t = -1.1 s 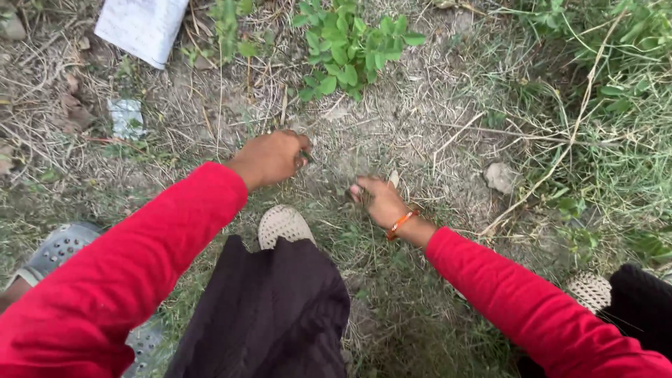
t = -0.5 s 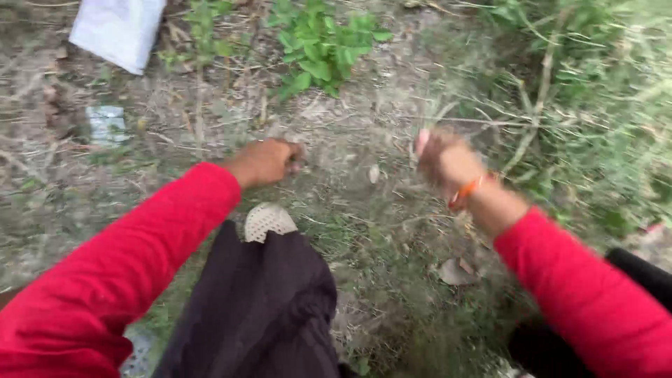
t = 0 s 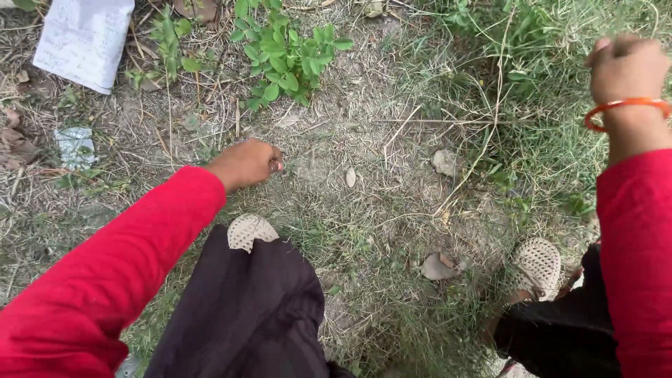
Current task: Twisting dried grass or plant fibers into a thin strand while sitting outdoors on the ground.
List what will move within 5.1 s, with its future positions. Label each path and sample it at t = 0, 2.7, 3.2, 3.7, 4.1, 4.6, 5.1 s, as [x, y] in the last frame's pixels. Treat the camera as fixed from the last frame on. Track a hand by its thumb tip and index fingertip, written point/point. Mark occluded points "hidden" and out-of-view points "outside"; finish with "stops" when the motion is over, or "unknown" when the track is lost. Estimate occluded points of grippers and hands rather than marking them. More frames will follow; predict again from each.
left hand: [279, 168]/[280, 167] [246, 179]/[223, 165] [235, 179]/[236, 177] [230, 152]/[238, 149] [257, 146]/[247, 157] [255, 143]/[262, 155] [272, 161]/[269, 167]
right hand: [606, 47]/[589, 63] [486, 24]/[479, 23] [594, 41]/[621, 41] [448, 54]/[491, 7] [308, 202]/[283, 169] [281, 188]/[284, 191] [375, 148]/[377, 154]

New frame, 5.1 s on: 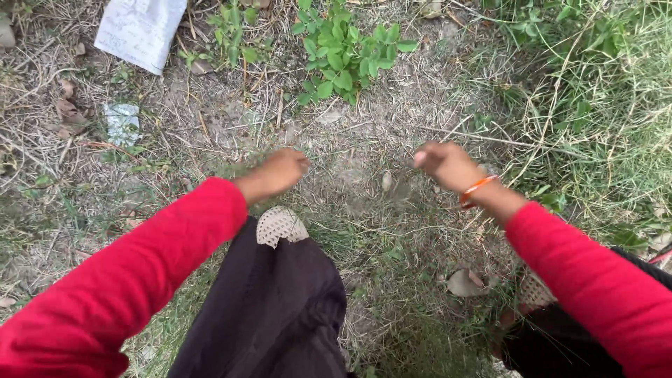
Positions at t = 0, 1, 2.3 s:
thin bunch of dried grass strands: hidden [344, 178] [427, 44]
left hand: [307, 159]/[303, 164] [344, 98]/[351, 115] [409, 67]/[391, 75]
right hand: [414, 157]/[415, 163] [343, 162]/[341, 169] [442, 7]/[455, 15]

